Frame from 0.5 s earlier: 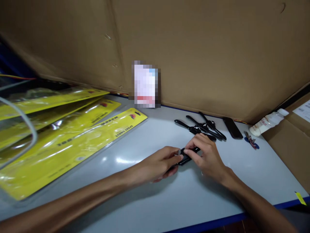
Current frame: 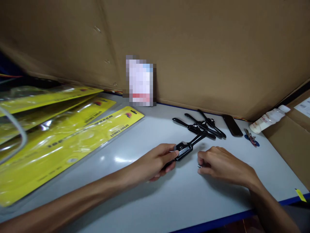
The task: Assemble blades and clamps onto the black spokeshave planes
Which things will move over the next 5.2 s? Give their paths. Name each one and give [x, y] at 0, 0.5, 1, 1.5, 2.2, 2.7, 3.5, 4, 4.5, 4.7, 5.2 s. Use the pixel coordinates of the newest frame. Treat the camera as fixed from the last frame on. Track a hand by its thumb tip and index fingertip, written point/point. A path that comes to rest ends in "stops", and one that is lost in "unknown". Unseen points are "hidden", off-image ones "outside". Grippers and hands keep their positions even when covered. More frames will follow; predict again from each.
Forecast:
black spokeshave plane: [183, 150] [184, 151] [184, 155] [183, 156] stops
small silver thumb screw: [199, 167] [196, 175] [187, 149] [185, 150] hidden hidden [180, 152] [181, 152] [181, 152] [181, 152] [179, 153]
black clamp plate: [183, 148] [183, 149] [183, 155] hidden hidden hidden hidden hidden [183, 157] stops
left hand: [185, 152]/[174, 159] [187, 153]/[175, 160] [183, 156]/[176, 164] [187, 156]/[177, 163] [185, 156]/[177, 162] [180, 154]/[183, 160] [181, 153]/[183, 158] [184, 156]/[187, 156] [182, 154]/[184, 158] [184, 155]/[185, 156] [184, 157]/[187, 156]
right hand: [203, 169]/[204, 169] [201, 174]/[198, 178] [190, 148]/[182, 146] [190, 151]/[181, 150] [184, 149]/[178, 150] [183, 150]/[181, 154] [185, 145]/[188, 155] [182, 149]/[179, 151] [185, 146]/[187, 154] [183, 150]/[184, 159] [183, 152]/[182, 160]

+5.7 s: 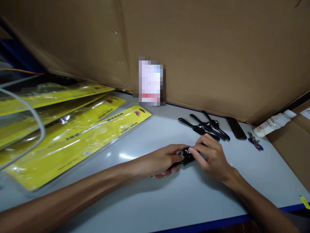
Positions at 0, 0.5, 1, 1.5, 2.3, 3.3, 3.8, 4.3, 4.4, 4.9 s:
black spokeshave plane: [187, 156] [186, 157] [188, 156] [188, 156] [192, 163] [177, 133] [169, 125] [160, 120] [160, 120] [176, 119]
small silver thumb screw: [187, 152] [188, 152] [188, 153] [188, 152] [193, 158] [174, 130] [168, 121] [159, 116] [159, 116] [175, 116]
left hand: [188, 158]/[192, 154] [186, 156]/[192, 153] [186, 157]/[191, 152] [187, 158]/[192, 153] [193, 159]/[193, 158] [182, 142]/[175, 139] [174, 132]/[169, 121] [164, 127]/[159, 113] [162, 126]/[158, 112] [172, 134]/[171, 112]
right hand: [190, 149]/[188, 157] [188, 151]/[187, 158] [193, 146]/[194, 157] [196, 149]/[190, 155] [195, 147]/[191, 157] [246, 116]/[238, 124] [230, 118]/[226, 120] [199, 137]/[199, 130] [202, 137]/[200, 130] [207, 139]/[207, 139]

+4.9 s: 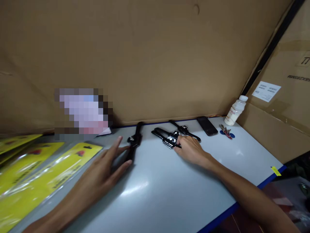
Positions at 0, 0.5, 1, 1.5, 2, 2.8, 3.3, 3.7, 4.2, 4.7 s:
black spokeshave plane: [170, 142] [156, 148] [151, 172] [149, 173] [151, 175] [148, 172] [148, 172] [148, 172] [148, 172] [146, 173]
small silver thumb screw: hidden [153, 146] [148, 171] [146, 172] [152, 172] [148, 169] [148, 170] [149, 170] [149, 170] [146, 173]
left hand: [130, 160]/[124, 136] [127, 161]/[127, 139] [146, 178]/[135, 194] [148, 176]/[136, 191] [147, 178]/[142, 192] [147, 175]/[138, 189] [147, 174]/[138, 189] [146, 175]/[138, 188] stops
right hand: [177, 148]/[178, 147] [162, 154]/[173, 156] [159, 164]/[169, 163] [163, 147]/[165, 151] [151, 174]/[158, 177] [163, 167]/[148, 174] [166, 167]/[147, 174] [165, 166]/[148, 171] [163, 166]/[149, 174] [158, 169]/[145, 174]

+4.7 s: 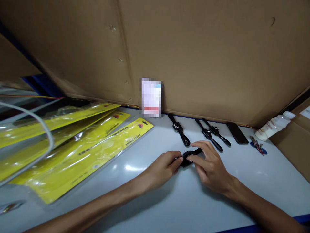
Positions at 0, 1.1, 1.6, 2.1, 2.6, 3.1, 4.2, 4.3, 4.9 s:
black spokeshave plane: [178, 127] [178, 127] [178, 127] [178, 127] [179, 129] [194, 138] [188, 149] stops
black spokeshave plane: [187, 159] [188, 154] [173, 134] [166, 126] [165, 129] [175, 134] [166, 126] stops
small silver thumb screw: [176, 127] [176, 127] hidden hidden hidden hidden [190, 152] stops
small silver thumb screw: [187, 158] hidden hidden [199, 160] [199, 160] [199, 160] [199, 160] hidden hidden
black clamp plate: [187, 159] [190, 156] [192, 157] [199, 150] hidden hidden hidden hidden hidden
left hand: [185, 158]/[178, 169] [181, 154]/[178, 163] [169, 134]/[164, 144] [163, 130]/[162, 131] [165, 135]/[165, 125] [167, 139]/[172, 131] [181, 155]/[175, 158] [181, 157]/[176, 160] [180, 158]/[174, 162]
right hand: [197, 158]/[187, 159] [201, 150]/[196, 154] [196, 153]/[196, 158] [204, 147]/[198, 146] [188, 150]/[182, 142] [202, 144]/[201, 142] [195, 147]/[197, 150] [190, 153]/[193, 156] [198, 155]/[187, 157]

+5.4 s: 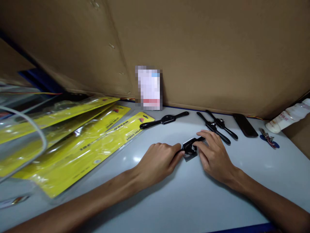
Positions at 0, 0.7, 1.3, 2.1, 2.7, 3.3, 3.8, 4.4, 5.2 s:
black spokeshave plane: [189, 146] [189, 146] [190, 147] [190, 147] [190, 146] [178, 131] [178, 130] [169, 135] [169, 135]
black spokeshave plane: [211, 126] [211, 126] [211, 126] [211, 126] [211, 126] [211, 126] [213, 128] [198, 138] [178, 123]
small silver thumb screw: [191, 148] [191, 149] [189, 150] [192, 150] hidden hidden [204, 155] [204, 155] hidden
grey slotted steel blade: hidden hidden hidden hidden [189, 150] [191, 149] [192, 148] [192, 148] [191, 144]
black clamp plate: [189, 149] [189, 150] [189, 151] [190, 150] [199, 161] [199, 161] [199, 161] [199, 161] [206, 151]
left hand: [182, 152]/[175, 158] [182, 152]/[175, 158] [182, 152]/[175, 158] [182, 152]/[175, 158] [182, 152]/[176, 158] [172, 137]/[164, 144] [174, 136]/[172, 138] [185, 146]/[186, 135] [175, 130]/[169, 140]
right hand: [202, 149]/[192, 147] [205, 149]/[191, 150] [206, 148]/[191, 150] [199, 148]/[192, 148] [196, 154]/[192, 155] [198, 148]/[196, 151] [218, 135]/[221, 138] [208, 139]/[211, 144] [183, 177]/[175, 155]

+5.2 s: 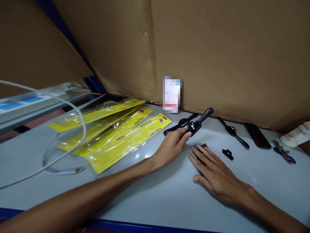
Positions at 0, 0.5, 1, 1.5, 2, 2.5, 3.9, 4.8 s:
black spokeshave plane: [194, 127] [199, 142] [202, 148] [199, 149] [198, 147] stops
grey slotted steel blade: [203, 147] [218, 141] [221, 143] stops
black clamp plate: [195, 127] [199, 143] [199, 146] [199, 149] [198, 149] [198, 149] [198, 149] [201, 163]
left hand: [190, 132]/[185, 141] [192, 147]/[188, 153] [193, 154]/[189, 156] [192, 149]/[187, 158] [192, 149]/[185, 159] [192, 149]/[186, 159] [192, 149]/[186, 159] [193, 146]/[186, 155]
right hand: [195, 177]/[189, 156] [219, 142]/[214, 138] [202, 151]/[204, 156] [206, 152]/[200, 146] [206, 153]/[200, 145] [206, 154]/[198, 150] [207, 154]/[198, 152] [211, 150]/[204, 148]

